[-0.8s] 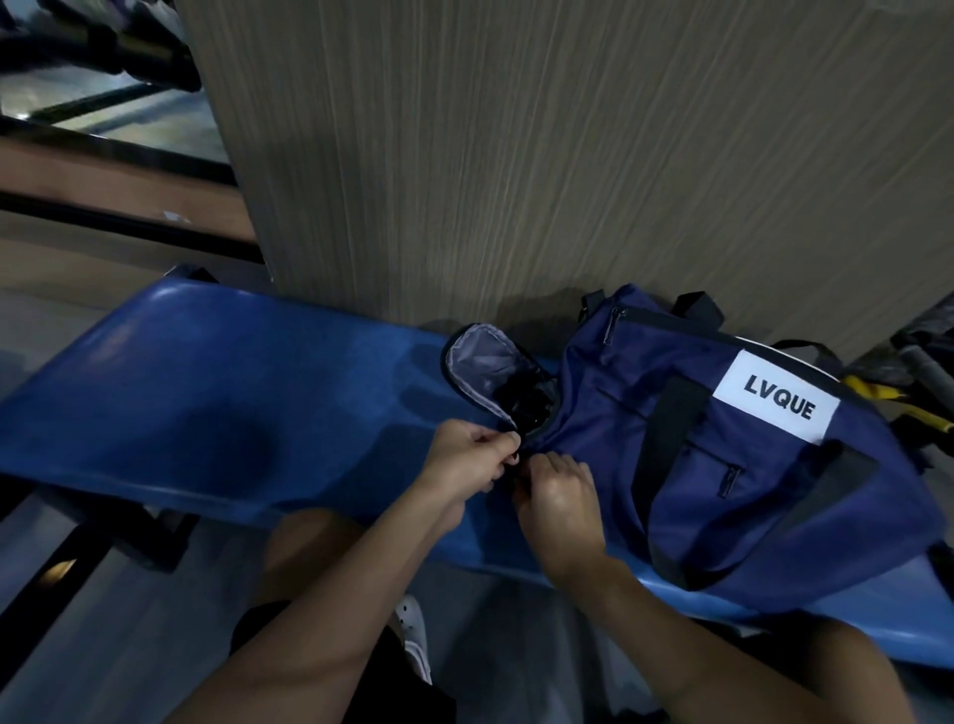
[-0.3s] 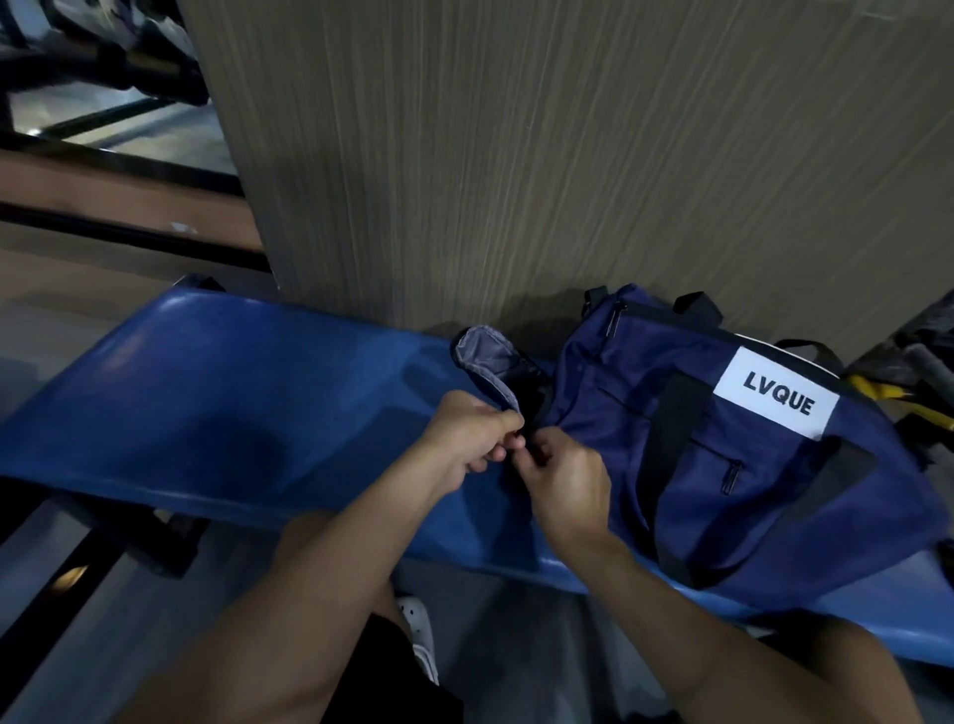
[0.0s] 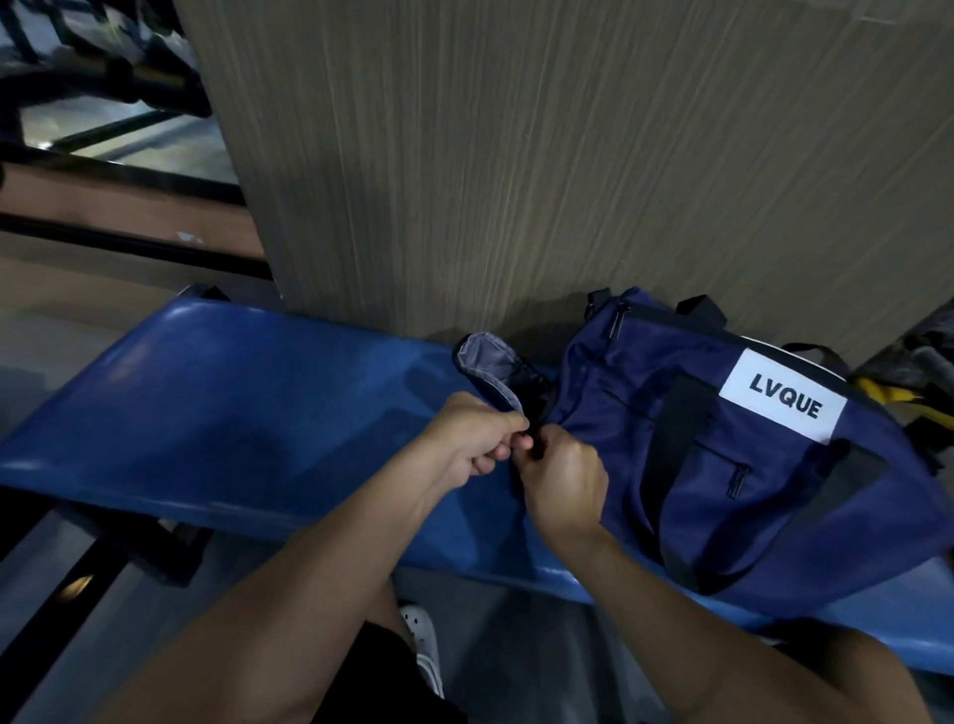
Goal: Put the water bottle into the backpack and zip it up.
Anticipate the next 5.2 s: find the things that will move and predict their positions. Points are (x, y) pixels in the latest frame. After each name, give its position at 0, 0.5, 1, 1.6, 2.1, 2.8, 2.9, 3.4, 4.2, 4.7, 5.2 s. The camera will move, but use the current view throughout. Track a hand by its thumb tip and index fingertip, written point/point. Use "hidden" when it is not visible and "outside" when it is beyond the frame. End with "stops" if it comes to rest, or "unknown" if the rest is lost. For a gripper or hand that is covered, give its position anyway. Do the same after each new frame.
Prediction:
navy LVQUE duffel bag: (729, 458) (725, 465) (723, 469) (734, 476) (724, 473) (716, 468) (720, 468) (718, 474) (713, 480) (716, 481) (704, 482)
left hand: (523, 424)/(521, 430) (537, 391)/(535, 388) (535, 395)/(542, 398) (549, 374)/(553, 381) (545, 356)/(540, 362) (557, 350)/(553, 354) (565, 349)/(562, 351) (566, 356)/(571, 360) (604, 351)/(591, 354) (609, 364)/(599, 367) (581, 377)/(571, 378)
right hand: (526, 434)/(540, 454) (526, 411)/(546, 426) (533, 424)/(546, 438) (532, 402)/(556, 401) (559, 425)/(567, 418) (560, 399)/(576, 406) (565, 408)/(585, 411) (564, 401)/(581, 381) (611, 407)/(628, 412) (615, 420)/(637, 424) (621, 426)/(644, 439)

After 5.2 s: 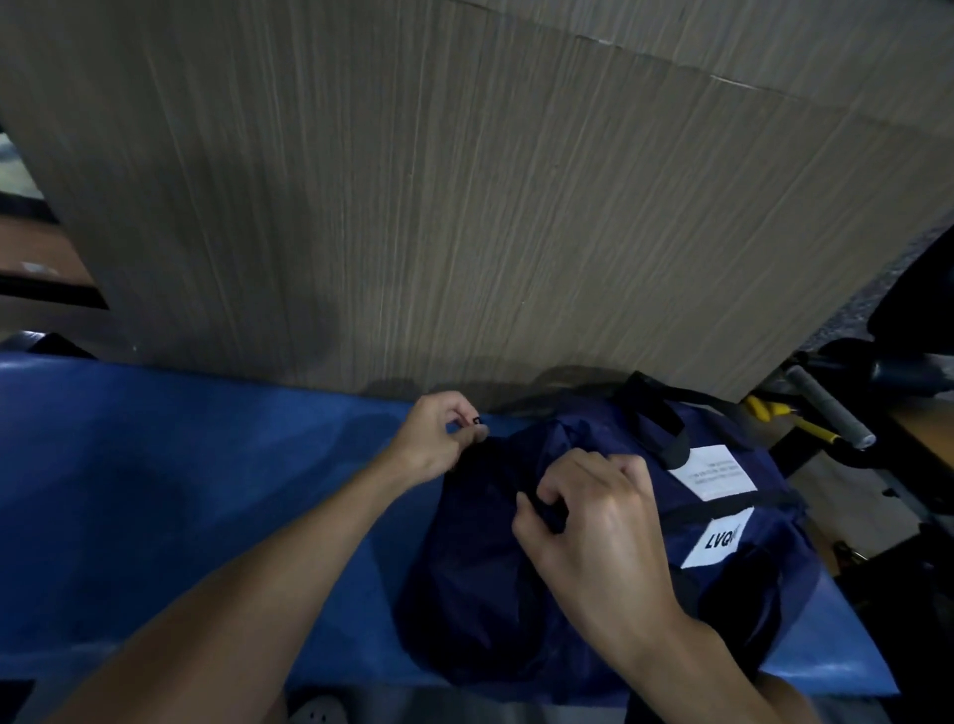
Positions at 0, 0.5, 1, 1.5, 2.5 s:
navy LVQUE duffel bag: (614, 549) (599, 547) (625, 564) (627, 563) (538, 435)
left hand: (487, 430)/(477, 432) (463, 422)/(453, 425) (579, 445)/(571, 416) (601, 490)/(583, 472) (420, 282)/(415, 287)
right hand: (523, 499)/(546, 515) (512, 499)/(533, 509) (658, 482)/(638, 460) (755, 503)/(750, 463) (692, 330)/(692, 336)

